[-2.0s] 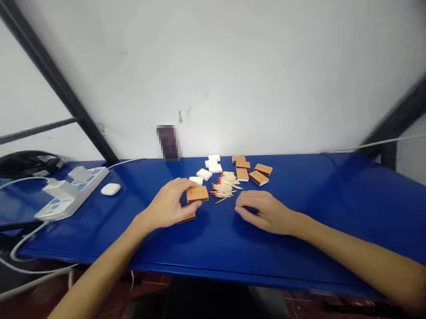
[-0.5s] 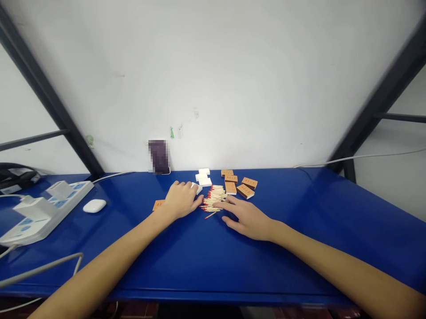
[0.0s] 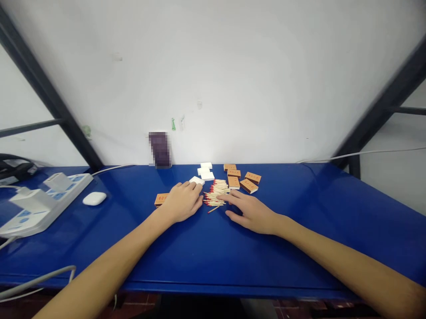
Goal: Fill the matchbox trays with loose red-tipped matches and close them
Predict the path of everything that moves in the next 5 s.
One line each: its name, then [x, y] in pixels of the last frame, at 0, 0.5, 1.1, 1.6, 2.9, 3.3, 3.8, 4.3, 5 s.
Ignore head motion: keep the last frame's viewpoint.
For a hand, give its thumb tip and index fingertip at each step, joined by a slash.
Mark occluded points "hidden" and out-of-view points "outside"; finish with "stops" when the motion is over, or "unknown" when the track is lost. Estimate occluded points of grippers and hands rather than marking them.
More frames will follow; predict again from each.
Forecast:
left hand: [202, 196]/[199, 194] [211, 212]/[207, 210] [220, 216]/[219, 213] [207, 206]/[207, 207] [208, 212]/[212, 208] [208, 210]/[213, 208] stops
right hand: [227, 210]/[216, 198] [228, 213]/[216, 204] [229, 212]/[216, 207] [227, 212]/[227, 216] [229, 213]/[221, 211] [229, 212]/[217, 208] [228, 212]/[216, 202] [227, 213]/[219, 208] [227, 212]/[222, 212]

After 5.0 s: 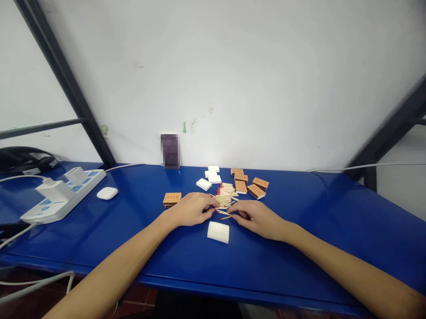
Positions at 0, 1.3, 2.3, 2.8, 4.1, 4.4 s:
right hand: [234, 215]/[229, 215] [235, 216]/[228, 219] [233, 216]/[230, 218] [233, 217]/[230, 220] [241, 217]/[239, 219] [238, 217]/[239, 220]

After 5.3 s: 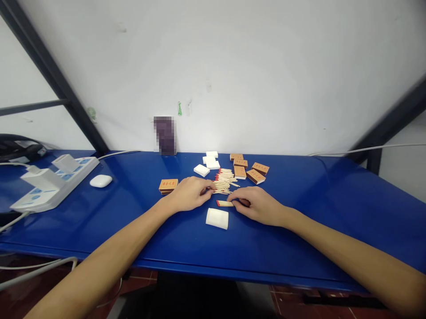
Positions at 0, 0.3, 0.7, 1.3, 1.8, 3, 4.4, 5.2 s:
white matchbox tray: [217, 218] [217, 218] [222, 222] [227, 229] stops
left hand: [211, 191]/[215, 191] [217, 200]/[212, 205] [219, 211]/[212, 214] [214, 189]/[215, 190] [214, 196]/[215, 200] [212, 194]/[214, 195] [210, 197]/[216, 194] [206, 197]/[213, 193]
right hand: [235, 203]/[228, 204] [235, 203]/[227, 206] [234, 203]/[227, 205] [234, 202]/[228, 203] [230, 206]/[227, 203] [244, 231]/[231, 217] [234, 199]/[224, 194] [233, 199]/[226, 197]

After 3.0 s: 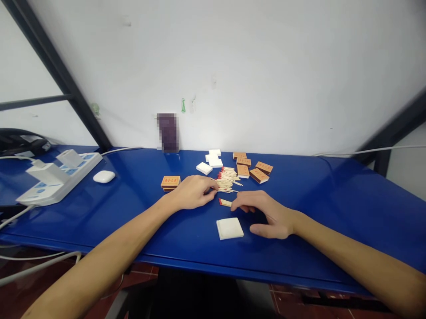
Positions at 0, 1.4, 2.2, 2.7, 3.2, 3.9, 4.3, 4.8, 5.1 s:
right hand: [247, 230]/[234, 215] [237, 197]/[227, 192] [236, 198]/[229, 196] stops

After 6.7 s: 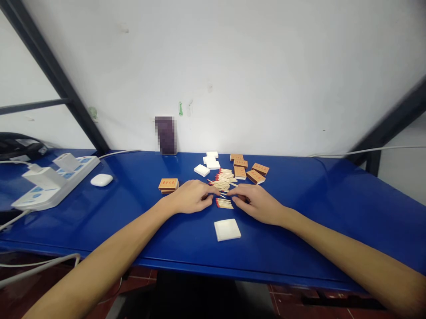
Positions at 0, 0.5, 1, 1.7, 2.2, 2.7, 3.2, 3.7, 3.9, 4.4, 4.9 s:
white matchbox tray: [228, 229] [228, 229] [228, 229] [228, 229] [228, 229] [228, 229] [228, 229] [228, 229] [227, 224] [226, 218] [226, 218]
left hand: [210, 197]/[222, 197] [212, 196]/[223, 193] [211, 194]/[218, 194] [213, 196]/[217, 198] [212, 195]/[216, 196] [217, 205]/[217, 199] [223, 208]/[217, 199] [219, 206]/[215, 201] [219, 205]/[215, 201] [221, 204]/[216, 201] [220, 201]/[217, 200]
right hand: [234, 199]/[227, 198] [234, 198]/[225, 196] [234, 198]/[225, 197] [231, 201]/[222, 193] [231, 206]/[222, 196] [230, 210]/[223, 196] [227, 207]/[225, 200] [234, 248]/[227, 218] [229, 235]/[227, 218] [229, 198]/[227, 199] [229, 203]/[224, 201]

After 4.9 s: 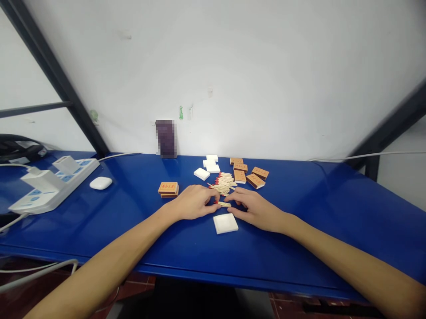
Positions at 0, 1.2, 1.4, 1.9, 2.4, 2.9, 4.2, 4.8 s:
left hand: [220, 205]/[217, 204] [223, 206]/[220, 205] [222, 205]/[220, 205] [223, 205]/[222, 205] [222, 205]/[223, 207] [223, 206]/[226, 204] [224, 204]/[225, 204] [221, 204]/[223, 206]

